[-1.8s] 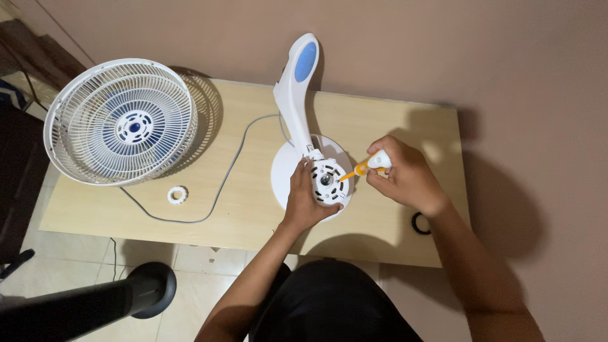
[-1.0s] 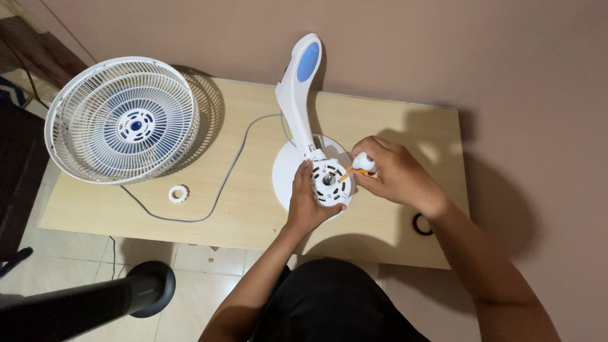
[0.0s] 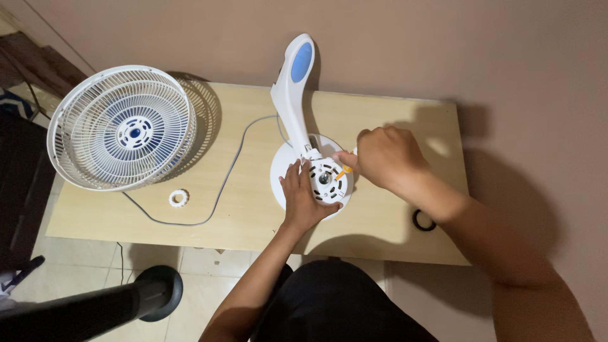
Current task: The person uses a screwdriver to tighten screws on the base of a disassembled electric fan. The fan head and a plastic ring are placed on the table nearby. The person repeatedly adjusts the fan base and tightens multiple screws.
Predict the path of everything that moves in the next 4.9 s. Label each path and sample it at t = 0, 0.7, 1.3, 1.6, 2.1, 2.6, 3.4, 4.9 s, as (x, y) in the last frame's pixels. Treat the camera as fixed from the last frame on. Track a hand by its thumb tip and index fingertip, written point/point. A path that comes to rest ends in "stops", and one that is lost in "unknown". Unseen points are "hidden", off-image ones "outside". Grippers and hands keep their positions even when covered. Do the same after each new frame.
orange and white screwdriver: (349, 168) (349, 163) (346, 154) (346, 156) (348, 156) (346, 153) stops
left hand: (338, 207)/(306, 162) (332, 183)/(311, 147) (345, 169)/(343, 159) (345, 168)/(346, 154) (342, 165)/(346, 154) (343, 165)/(346, 154) (342, 167)/(343, 148) (343, 168)/(343, 154)
right hand: (339, 159)/(370, 152) (343, 157)/(357, 143) (342, 161)/(361, 143) (348, 166)/(345, 139) (350, 160)/(345, 139) (350, 155)/(349, 132) (346, 154)/(348, 125) (352, 157)/(345, 128)

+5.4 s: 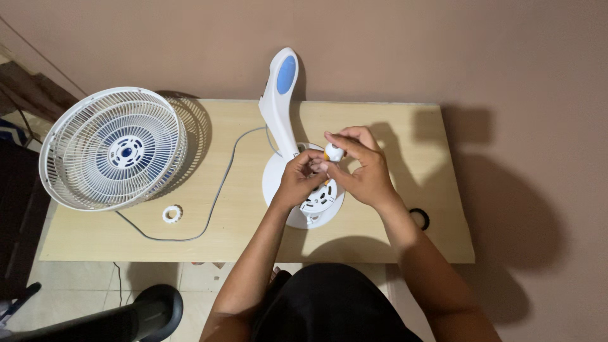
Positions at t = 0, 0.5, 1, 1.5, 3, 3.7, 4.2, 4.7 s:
orange and white screwdriver: (331, 156) (329, 155) (328, 154) (329, 154) (339, 159) (339, 156) (344, 157) (366, 156)
left hand: (329, 172)/(328, 158) (329, 173)/(325, 159) (328, 176)/(325, 159) (325, 174)/(324, 158) (320, 189)/(319, 184) (324, 190)/(324, 182) (329, 187)/(326, 183) (337, 188)/(331, 183)
right hand: (327, 165)/(327, 137) (324, 165)/(321, 133) (325, 162)/(325, 130) (329, 159)/(330, 127) (339, 156)/(343, 124) (331, 160)/(340, 131) (345, 154)/(348, 128) (372, 149)/(380, 128)

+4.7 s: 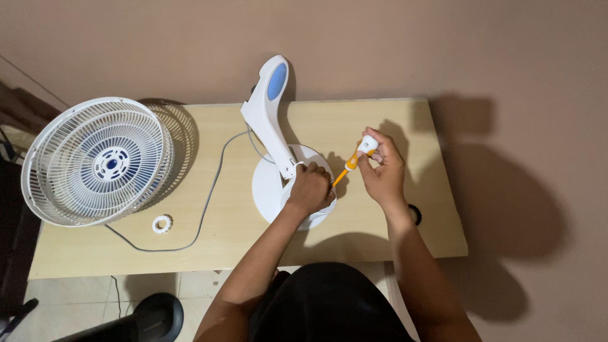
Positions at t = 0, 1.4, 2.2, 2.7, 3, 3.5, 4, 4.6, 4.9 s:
orange and white screwdriver: (355, 160) (363, 231) (365, 228) hidden hidden hidden hidden hidden (339, 200)
white fan stand with motor: (289, 167) (301, 171) (300, 178) (291, 178) (284, 178) (268, 180) (271, 181) (280, 181) (281, 179)
left hand: (329, 191)/(323, 186) (350, 179)/(349, 172) (229, 206)/(228, 206) (223, 209)/(224, 201) (225, 208)/(225, 207) (220, 209)/(223, 206) (223, 215)/(217, 206) (323, 226)/(283, 187) (320, 225)/(281, 188)
right hand: (361, 153)/(368, 131) (324, 211)/(330, 191) (323, 212)/(338, 183) (323, 212)/(338, 189) (314, 213)/(328, 191) (294, 221)/(316, 191) (293, 224)/(317, 186) (294, 228)/(328, 183) (312, 203)/(326, 175)

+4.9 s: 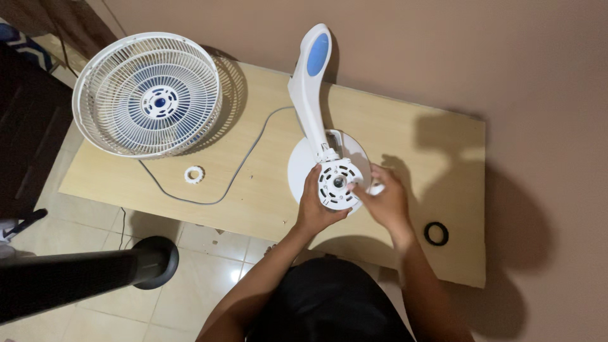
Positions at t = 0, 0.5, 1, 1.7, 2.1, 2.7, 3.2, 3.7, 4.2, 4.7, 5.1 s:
orange and white screwdriver: (376, 190) (392, 200) (364, 184) (364, 184) (362, 185) (357, 187) (353, 179) (360, 179) stops
right hand: (348, 187)/(367, 162) (420, 170)/(417, 179) (377, 156)/(378, 174) (375, 155)/(376, 173) (372, 158)/(372, 176) (359, 168)/(360, 176) (363, 158)/(363, 156) (365, 152)/(372, 167) (367, 152)/(372, 167) (367, 164)/(367, 173) (359, 179)/(357, 175)

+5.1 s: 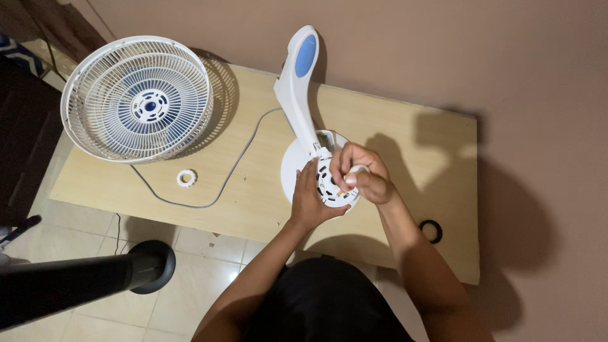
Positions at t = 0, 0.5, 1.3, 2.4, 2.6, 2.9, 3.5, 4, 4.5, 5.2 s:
left hand: (348, 208)/(315, 158) (349, 210)/(312, 157) (346, 209)/(313, 155) (349, 187)/(351, 171) (351, 187)/(349, 170) (352, 190)/(347, 171) (341, 203)/(328, 157) (337, 210)/(315, 157) stops
right hand: (352, 177)/(350, 173) (338, 180)/(359, 162) (349, 177)/(365, 155) (350, 186)/(353, 161) (340, 185)/(356, 157) (342, 186)/(352, 160) (334, 186)/(349, 158) (345, 184)/(345, 157) (337, 181)/(356, 160) (352, 171)/(352, 153)

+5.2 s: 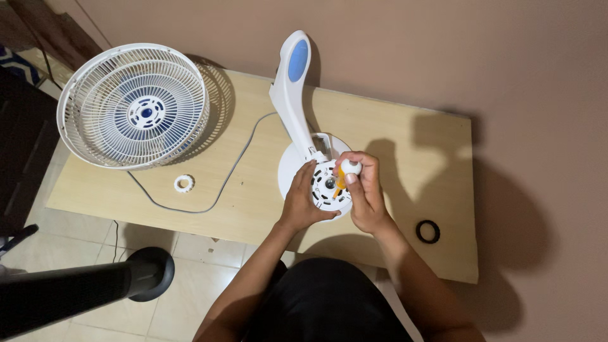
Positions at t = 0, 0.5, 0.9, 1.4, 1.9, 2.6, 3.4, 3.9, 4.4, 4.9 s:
orange and white screwdriver: (344, 177) (347, 184) (344, 179) (348, 185) (341, 185) (340, 188) (342, 186) (347, 180) (346, 191) (346, 186)
right hand: (349, 175)/(347, 158) (343, 173)/(343, 173) (332, 174)/(352, 165) (350, 169)/(356, 164) (339, 184)/(354, 168) (342, 180)/(356, 174) (335, 181)/(355, 174) (339, 188)/(358, 168) (355, 201)/(340, 190) (343, 195)/(350, 172)

